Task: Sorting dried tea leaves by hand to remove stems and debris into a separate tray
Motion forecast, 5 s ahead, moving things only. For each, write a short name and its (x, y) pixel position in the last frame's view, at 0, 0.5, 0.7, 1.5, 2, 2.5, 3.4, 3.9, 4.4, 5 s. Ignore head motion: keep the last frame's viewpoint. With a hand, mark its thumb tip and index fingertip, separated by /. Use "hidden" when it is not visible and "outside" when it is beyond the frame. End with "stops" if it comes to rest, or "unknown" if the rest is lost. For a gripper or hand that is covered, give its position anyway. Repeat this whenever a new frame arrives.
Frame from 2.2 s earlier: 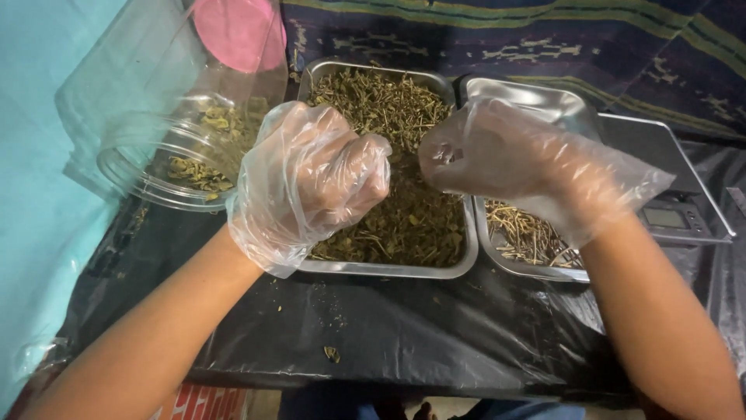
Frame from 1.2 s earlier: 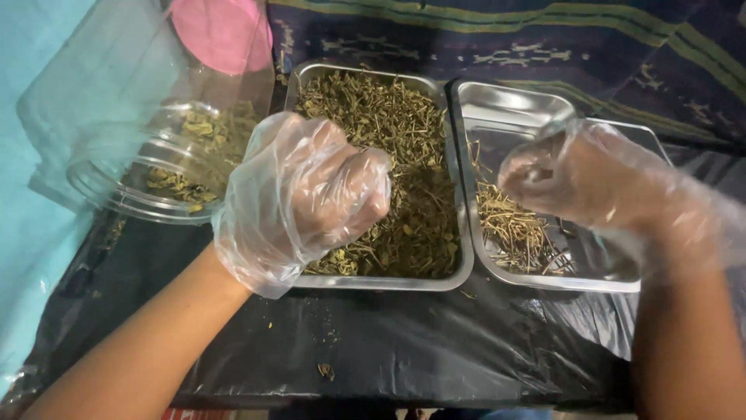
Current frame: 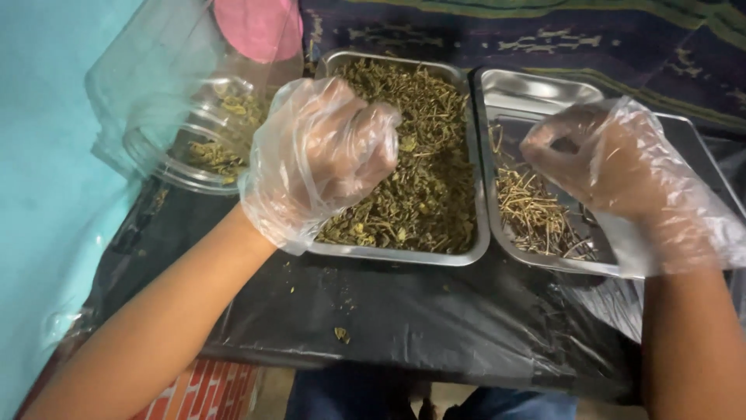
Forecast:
dried tea sprig: hidden hidden hidden hidden (417, 203) (451, 177) (452, 168) (455, 166) (437, 176) hidden
left hand: (379, 126)/(390, 113) (328, 114)/(350, 116) (274, 163)/(332, 149) (328, 200)/(353, 187) (387, 197)/(396, 184) (441, 184)/(450, 170) (436, 180)/(438, 173) (436, 191)/(438, 158) (422, 158)/(417, 165) (415, 156)/(410, 160)
right hand: (522, 147)/(528, 149) (424, 213)/(429, 206) (428, 215)/(433, 205) (428, 208)/(438, 203) (442, 200)/(452, 190) (458, 174)/(461, 167) (480, 172)/(463, 171) (463, 179)/(454, 181) (463, 187)/(448, 187) (460, 231)/(457, 211)

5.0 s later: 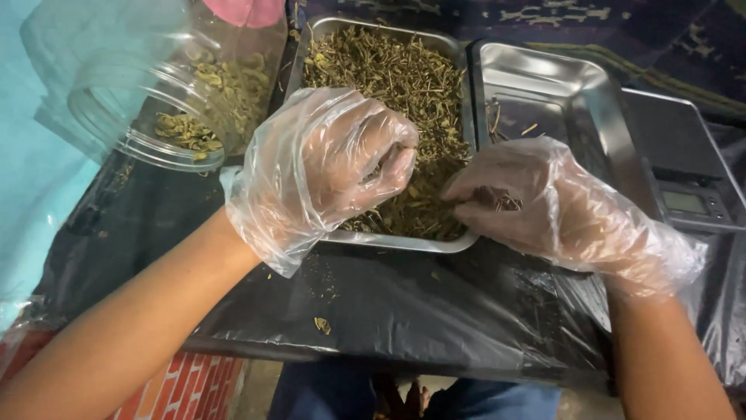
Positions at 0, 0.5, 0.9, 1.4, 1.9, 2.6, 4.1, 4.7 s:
left hand: (402, 133)/(398, 137) (403, 137)/(400, 136) (412, 155)/(413, 155) (428, 182)/(423, 162) (411, 167)/(406, 168) (169, 136)/(184, 133) (359, 43)/(361, 60) (339, 149)/(320, 156)
right hand: (451, 218)/(449, 196) (452, 244)/(433, 205) (443, 208)/(456, 192) (443, 179)/(443, 184) (524, 140)/(526, 144) (466, 142)/(474, 151) (453, 182)/(454, 174) (443, 181)/(448, 166)

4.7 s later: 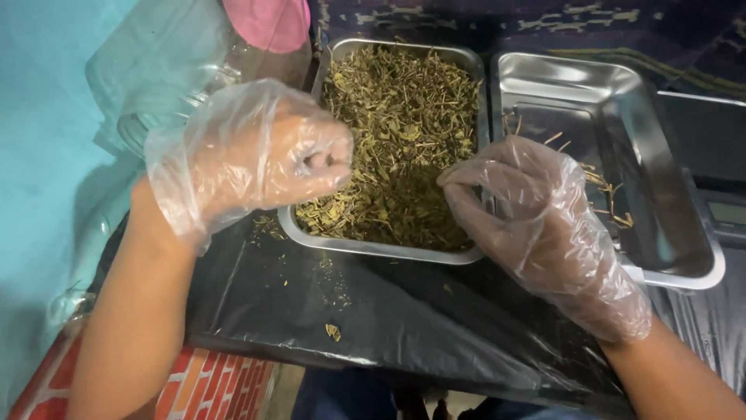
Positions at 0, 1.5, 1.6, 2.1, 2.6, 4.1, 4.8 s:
left hand: (346, 163)/(329, 169) (345, 147)/(329, 173) (367, 152)/(357, 166) (463, 135)/(451, 134) (336, 107)/(336, 89) (438, 147)/(458, 142) (421, 128)/(457, 134)
right hand: (446, 192)/(449, 177) (451, 184)/(465, 173) (459, 177)/(479, 163) (501, 137)/(571, 138) (533, 122)/(531, 114) (463, 176)/(456, 167) (456, 170)/(453, 155)

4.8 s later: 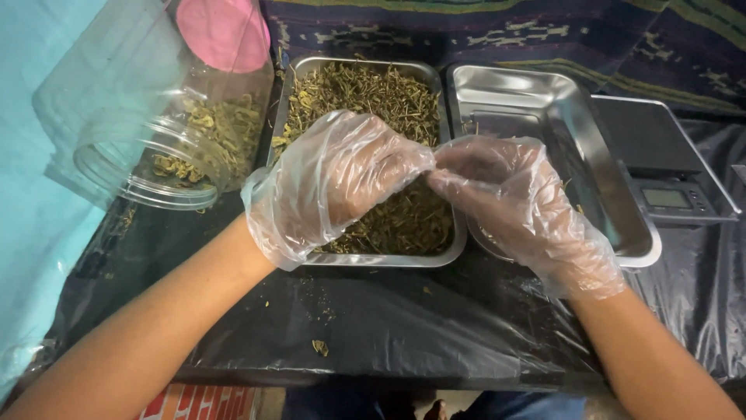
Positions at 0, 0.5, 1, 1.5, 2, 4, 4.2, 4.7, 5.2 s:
small dried tea sprig: hidden hidden hidden (426, 158) (420, 173) hidden hidden hidden hidden
left hand: (393, 144)/(428, 148) (396, 152)/(426, 153) (372, 134)/(399, 137) (403, 160)/(414, 147) (410, 182)/(421, 158) (289, 207)/(292, 178) (311, 192)/(316, 175) (391, 143)/(384, 160) (425, 142)/(403, 165)
right hand: (430, 182)/(425, 168) (429, 174)/(440, 189) (420, 204)/(458, 167) (434, 172)/(435, 166) (429, 177)/(431, 174) (424, 170)/(421, 176) (426, 170)/(423, 179) (423, 177)/(413, 167) (440, 161)/(441, 159)

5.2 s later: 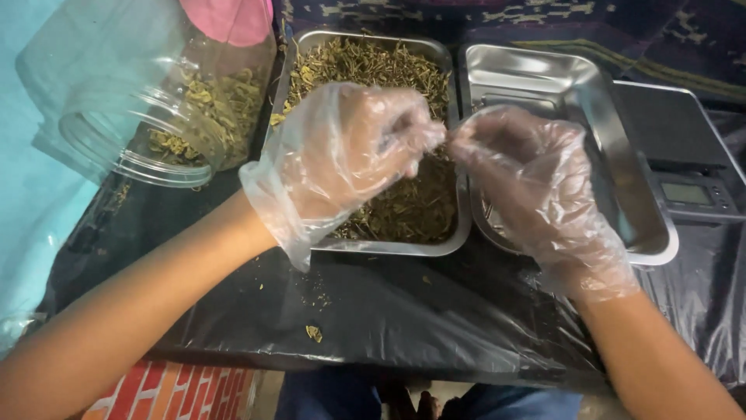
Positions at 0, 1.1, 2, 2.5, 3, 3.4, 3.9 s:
short tea stem: hidden hidden (424, 126) (473, 127) hidden hidden hidden
left hand: (437, 123)/(413, 148) (371, 87)/(366, 95) (373, 113)/(379, 116) (316, 49)/(309, 100) (350, 88)/(345, 103) (376, 129)/(371, 140) (392, 132)/(379, 138)
right hand: (452, 145)/(453, 143) (409, 139)/(415, 104) (435, 129)/(437, 129) (483, 119)/(475, 126) (445, 156)/(439, 134) (445, 121)/(446, 128) (445, 158)/(434, 148)

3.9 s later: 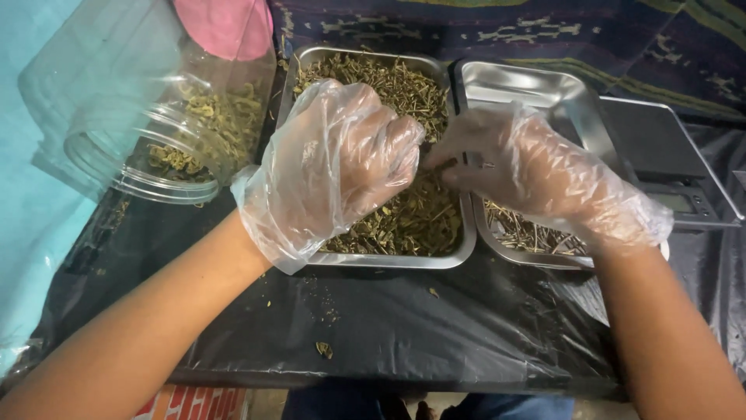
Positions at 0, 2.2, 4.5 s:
left hand: (397, 148)/(385, 155) (402, 144)/(394, 141) (302, 157)/(299, 149)
right hand: (445, 171)/(433, 162) (457, 164)/(461, 162) (541, 142)/(543, 141)

